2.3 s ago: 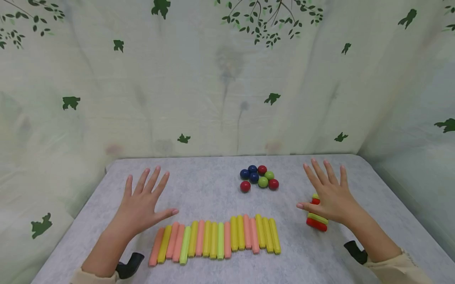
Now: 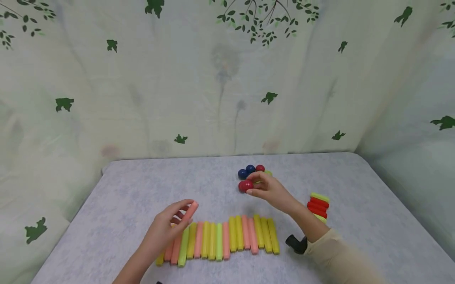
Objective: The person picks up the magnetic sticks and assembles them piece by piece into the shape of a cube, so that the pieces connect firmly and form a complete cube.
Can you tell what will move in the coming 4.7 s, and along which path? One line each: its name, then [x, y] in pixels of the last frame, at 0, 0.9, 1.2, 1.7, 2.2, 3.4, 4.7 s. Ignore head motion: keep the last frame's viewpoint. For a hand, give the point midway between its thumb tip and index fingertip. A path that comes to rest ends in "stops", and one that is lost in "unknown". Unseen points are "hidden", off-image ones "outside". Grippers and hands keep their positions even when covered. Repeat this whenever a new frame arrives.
long pink magnetic stick: [188, 216] [212, 214] [210, 213] [212, 215] [217, 221] [197, 218] [197, 219]
red magnetic ball: [248, 185] [215, 189] [212, 188] [214, 190] [217, 195] [193, 191] [193, 193]
long yellow magnetic stick: [273, 237] [273, 237] [274, 237] [256, 200] [242, 195] [216, 184] [217, 187]
left hand: [187, 210] [207, 198] [205, 197] [206, 199] [211, 200] [199, 186] [199, 189]
right hand: [241, 185] [251, 204] [263, 227] [246, 198] [232, 195] [234, 191] [254, 229]

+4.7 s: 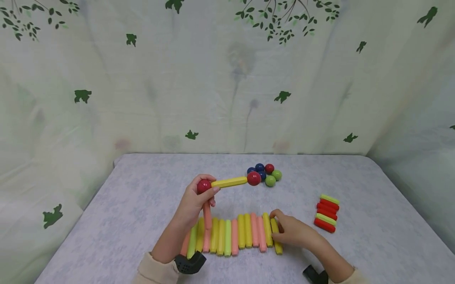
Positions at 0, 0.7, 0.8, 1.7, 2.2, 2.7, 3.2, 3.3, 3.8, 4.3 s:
long pink magnetic stick: [208, 213] [208, 213] [209, 213] [229, 201] [232, 198] stops
red magnetic ball: [205, 187] [205, 188] [204, 187] [209, 192] [213, 200] stops
long yellow magnetic stick: [230, 182] [229, 182] [229, 181] [222, 176] [219, 180] [217, 180] [215, 183] stops
red magnetic ball: [254, 178] [254, 177] [253, 176] [237, 159] [224, 162] [222, 161] [218, 162] stops
long yellow magnetic stick: [277, 237] [260, 201] [259, 200] [252, 173] [243, 168] [241, 165] [235, 162] stops
left hand: [210, 184] [210, 184] [210, 183] [212, 183] [211, 187] [217, 166] [220, 163] [219, 162] [218, 163] [215, 161]
right hand: [262, 227] [250, 194] [249, 192] [240, 170] [235, 168] [233, 165] [240, 160] [242, 164] [244, 164] [243, 160]

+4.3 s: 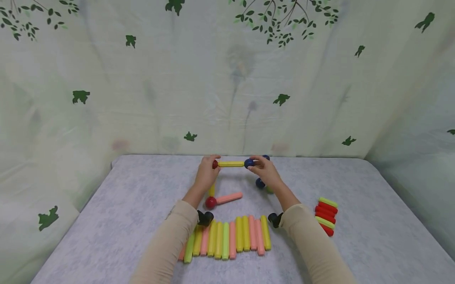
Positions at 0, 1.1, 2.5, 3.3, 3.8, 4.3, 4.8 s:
long pink magnetic stick: [229, 198] [230, 201] [233, 204] [232, 204] [234, 206] [242, 206] [241, 207]
red magnetic ball: [211, 203] [211, 204] hidden [212, 203] [214, 204] [222, 206] [222, 207]
long yellow magnetic stick: [213, 189] [216, 181] [216, 181] [216, 188] [217, 188] [222, 189] [223, 190]
red magnetic ball: [215, 164] [219, 173] [219, 173] [219, 173] [220, 174] [223, 175] [224, 174]
long yellow magnetic stick: [231, 164] [236, 173] [236, 173] [236, 173] [237, 175] [240, 174] [241, 175]
blue magnetic ball: [249, 164] [252, 174] [252, 174] [252, 174] [254, 174] [257, 173] [257, 174]
blue magnetic ball: [260, 183] [260, 182] [252, 204] [252, 204] [253, 206] [261, 204] [261, 206]
long yellow magnetic stick: [266, 233] [266, 233] [270, 234] [254, 186] [253, 189] [259, 188] [259, 184]
left hand: [213, 163] [221, 190] [223, 202] [211, 196] [211, 197] [216, 198] [177, 211]
right hand: [242, 162] [251, 180] [255, 222] [248, 177] [247, 176] [252, 173] [288, 199]

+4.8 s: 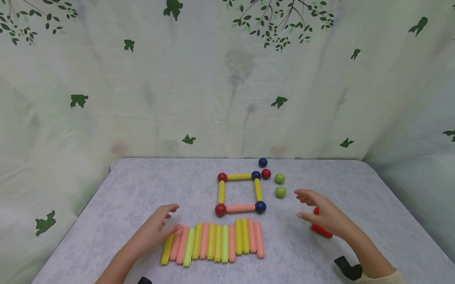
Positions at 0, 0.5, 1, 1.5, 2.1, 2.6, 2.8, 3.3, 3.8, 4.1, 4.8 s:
long yellow magnetic stick: [167, 248] [166, 247] [168, 230] [183, 200] [223, 186] [236, 186] [235, 185] [230, 191] [236, 187] stops
short red magnetic stick: [321, 231] [320, 230] [307, 223] [269, 192] [253, 196] [251, 198] [251, 198] [250, 198] [250, 198] hidden hidden
left hand: [176, 215] [168, 237] [166, 218] [176, 193] [213, 181] [227, 180] [224, 178] [228, 188] [225, 181] [223, 179] [219, 192]
right hand: [287, 201] [305, 229] [294, 222] [258, 193] [243, 197] [242, 198] [241, 198] [241, 198] [240, 198] [235, 190] [231, 187]

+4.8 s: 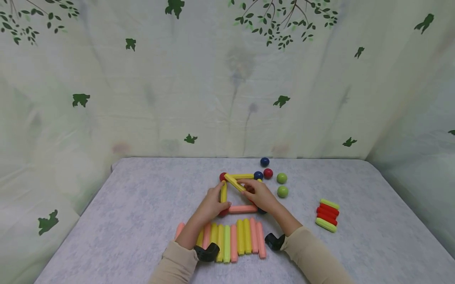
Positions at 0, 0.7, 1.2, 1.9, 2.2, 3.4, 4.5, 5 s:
long pink magnetic stick: [179, 231] [179, 231] [179, 231] hidden hidden [177, 245] [222, 194] [224, 195]
green magnetic ball: [282, 192] [282, 192] [282, 192] [282, 192] [282, 192] [289, 195] [283, 186] [248, 178]
right hand: [232, 187] [236, 187] [252, 184] [255, 190] [255, 200] [278, 192] [273, 183] [242, 177]

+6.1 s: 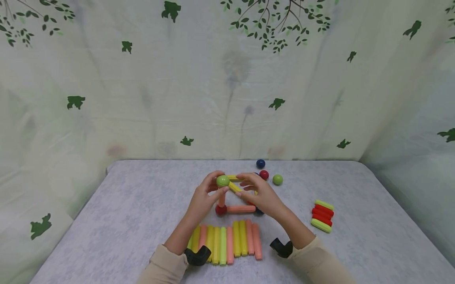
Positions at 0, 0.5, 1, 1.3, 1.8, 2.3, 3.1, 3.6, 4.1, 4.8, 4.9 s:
long pink magnetic stick: [257, 241] [257, 241] [258, 227] [252, 196] [242, 183] stops
green magnetic ball: [277, 180] [277, 180] [277, 180] [277, 180] [277, 180] [275, 179] [272, 177] [262, 178] stops
long pink magnetic stick: [250, 237] [250, 237] [250, 237] [250, 237] [250, 237] [250, 237] [250, 237] [250, 237] [250, 237] [260, 213] [262, 204]
right hand: [229, 186] [245, 226] [250, 228] [244, 197] [235, 184] [247, 175] [264, 176] [257, 177] [244, 213] [249, 204] [252, 196]

